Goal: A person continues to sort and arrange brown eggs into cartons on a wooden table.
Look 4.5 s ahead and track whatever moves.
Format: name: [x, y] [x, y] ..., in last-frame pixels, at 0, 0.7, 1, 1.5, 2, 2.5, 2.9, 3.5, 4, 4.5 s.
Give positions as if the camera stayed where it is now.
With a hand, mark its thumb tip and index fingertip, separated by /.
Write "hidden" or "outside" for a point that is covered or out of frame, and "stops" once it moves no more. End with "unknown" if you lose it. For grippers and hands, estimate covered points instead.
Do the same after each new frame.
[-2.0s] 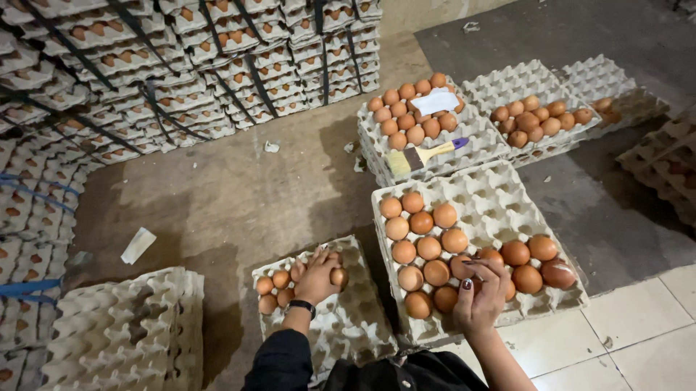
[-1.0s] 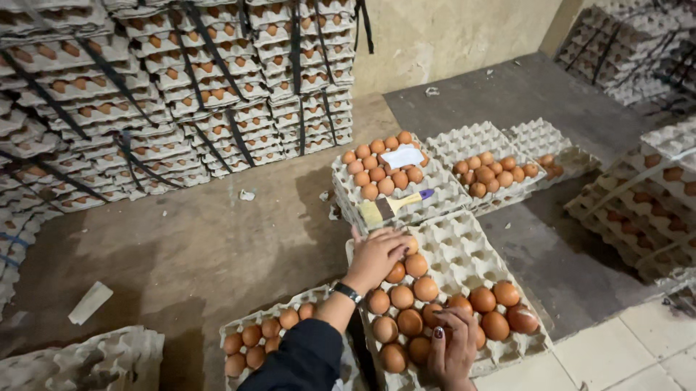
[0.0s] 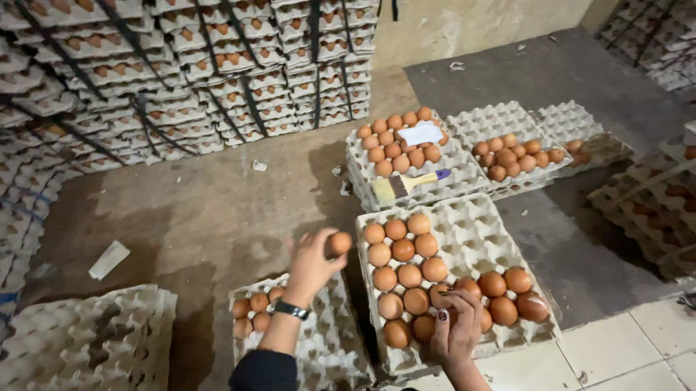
brown egg: [339, 242] [457, 268] stops
brown egg: [299, 309] [299, 309] [299, 309] [299, 309] [305, 309] [371, 323] [403, 288] [446, 240] [451, 245] [451, 245]
left hand: [346, 263]/[338, 241] [431, 291]/[437, 257] [325, 310]/[309, 295] [299, 327]/[295, 298] [311, 326]/[302, 312] [359, 365]/[345, 331] [308, 373]/[277, 344] [304, 373]/[282, 350] [306, 380]/[273, 357] outside/[290, 359]
right hand: [449, 317]/[449, 304] [453, 328]/[458, 315] [448, 319]/[451, 310] [447, 316]/[449, 307] [446, 315]/[449, 307] [371, 344]/[375, 315] [446, 247]/[460, 246] [449, 263]/[452, 242] [281, 362]/[276, 335] [277, 326]/[282, 299]

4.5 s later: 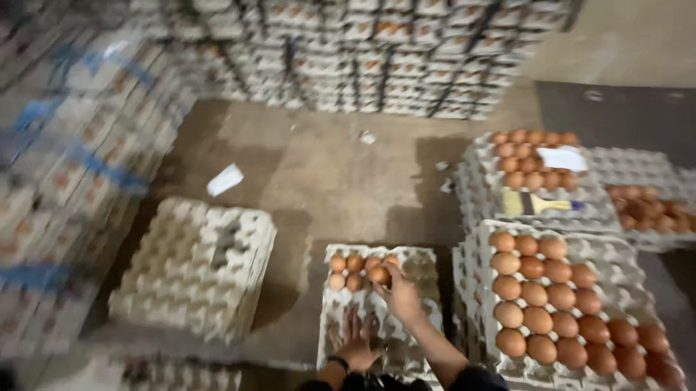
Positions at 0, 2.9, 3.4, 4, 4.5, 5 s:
brown egg: [378, 275] [569, 253] stops
brown egg: [391, 262] hidden [390, 259] hidden hidden [640, 321]
brown egg: [373, 263] [373, 263] [373, 263] [374, 251] [556, 206] [638, 264]
left hand: [388, 355]/[373, 321] [58, 379]/[84, 356] outside [227, 358]/[224, 350] outside outside
right hand: [374, 289]/[384, 267] [380, 283]/[370, 255] [396, 254]/[392, 252] [372, 264]/[368, 251] [542, 210]/[550, 229] [633, 277]/[629, 277]

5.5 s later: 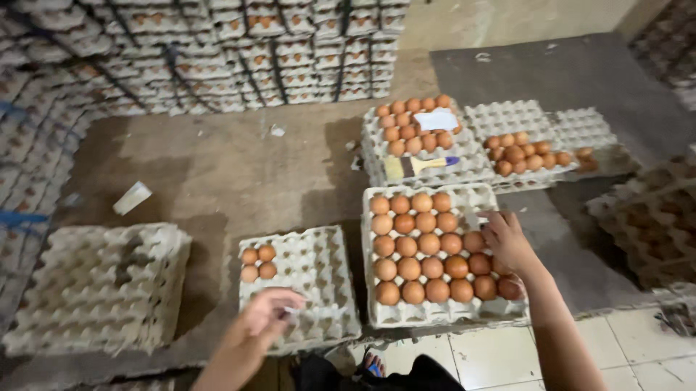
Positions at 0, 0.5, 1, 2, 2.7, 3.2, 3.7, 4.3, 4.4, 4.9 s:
brown egg: [268, 270] [268, 270] [264, 274] hidden [339, 290] hidden hidden [490, 223] stops
pale brown egg: [249, 274] [249, 274] [249, 274] [239, 265] [328, 262] [468, 219] stops
brown egg: [266, 253] [266, 253] [266, 253] [266, 253] [266, 253] [291, 236] [320, 215] [462, 204] stops
brown egg: [249, 256] [249, 256] [249, 256] [249, 256] [249, 256] [249, 256] [249, 256] [249, 256] [249, 256] [264, 259]
left hand: [294, 322]/[305, 310] [91, 355]/[102, 340] [19, 355]/[29, 342] [17, 324]/[34, 312] [256, 266]/[260, 248] [257, 264]/[266, 254] [326, 226]/[320, 212] [452, 210]/[454, 206] [413, 205]/[419, 192] [275, 261]/[274, 266]
right hand: [488, 236]/[481, 218] [422, 240]/[411, 221] [258, 286]/[258, 274] [250, 261]/[249, 263] [340, 262]/[326, 274] [463, 238]/[470, 219] [480, 231]/[472, 217] [518, 255]/[512, 244] [520, 259]/[515, 248] [503, 252]/[509, 230]

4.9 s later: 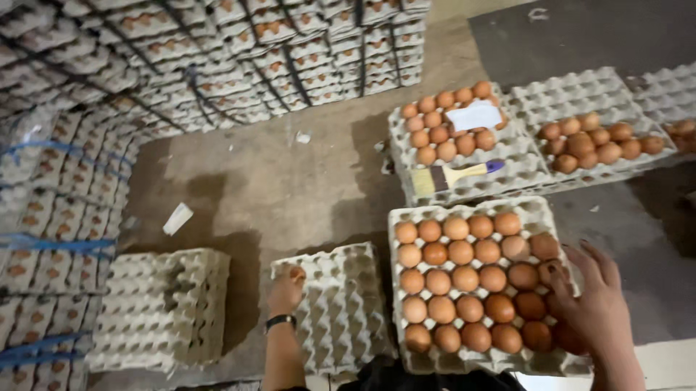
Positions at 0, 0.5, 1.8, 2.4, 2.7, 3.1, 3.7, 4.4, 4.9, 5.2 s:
brown egg: [297, 274] [297, 269] [533, 221] [534, 216] [536, 222] [528, 220] stops
gray cardboard egg tray: [332, 308] [332, 308] [332, 308] [332, 308] [331, 313] [335, 309] [310, 307] [232, 306] [120, 338] [129, 338]
left hand: [305, 279]/[304, 284] [304, 279]/[298, 271] [385, 251]/[377, 229] [290, 296]/[290, 283] [285, 321]/[278, 316] [293, 346]/[298, 339] [260, 326]/[258, 315] [163, 357]/[164, 355] [165, 376]/[141, 369] [182, 379]/[154, 375]
right hand: [559, 283]/[567, 255] [512, 308]/[517, 282] [567, 278]/[557, 249] [532, 235]/[541, 219] [534, 243]/[549, 225] [454, 329]/[453, 311] [418, 354]/[412, 343] [362, 349]/[358, 327] [375, 351]/[369, 338] [370, 362]/[362, 349]

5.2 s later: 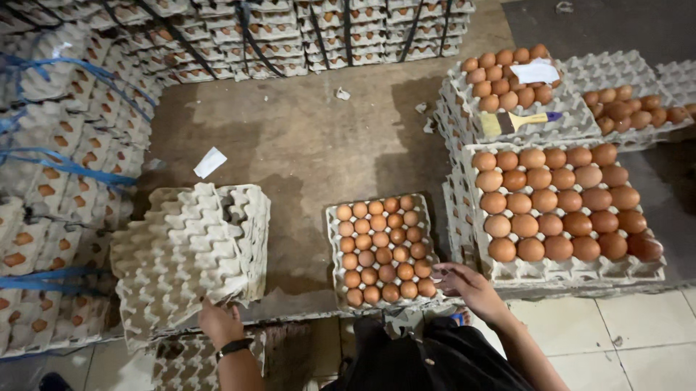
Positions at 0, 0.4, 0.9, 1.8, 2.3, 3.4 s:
gray cardboard egg tray: [182, 264] [176, 263] [171, 251] stops
paintbrush with purple-tipped handle: [518, 121] [518, 121] [518, 121] [535, 115] [589, 160] [531, 194]
left hand: [233, 310]/[203, 305] [239, 272]/[220, 289] [308, 229]/[289, 238] [298, 258]/[297, 260] [315, 257]/[298, 257] [299, 300]/[291, 306]
right hand: [450, 280]/[437, 273] [483, 271]/[472, 259] [581, 226]/[565, 215] [554, 131]/[553, 113] [575, 185]/[579, 170] [521, 198]/[519, 195]

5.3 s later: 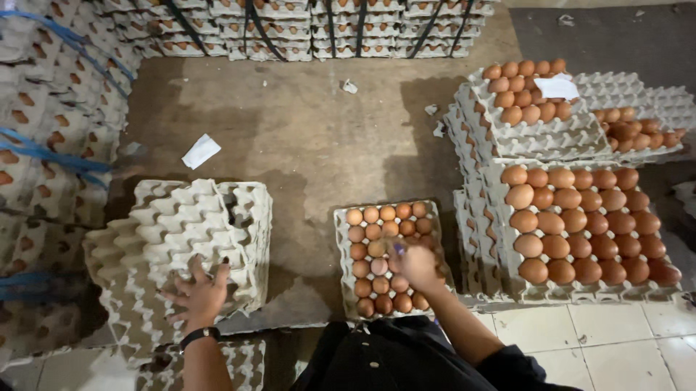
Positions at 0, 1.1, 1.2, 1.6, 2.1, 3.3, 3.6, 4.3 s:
paintbrush with purple-tipped handle: [394, 247] [360, 257] [379, 247] [396, 229] [426, 219] [401, 231] [420, 234] [378, 277]
right hand: [388, 252]/[395, 254] [349, 262]/[351, 258] [370, 256]/[369, 248] [393, 236]/[391, 232] [415, 229]/[419, 222] [403, 236]/[399, 234] [417, 241]/[418, 237] [378, 293]/[380, 285]

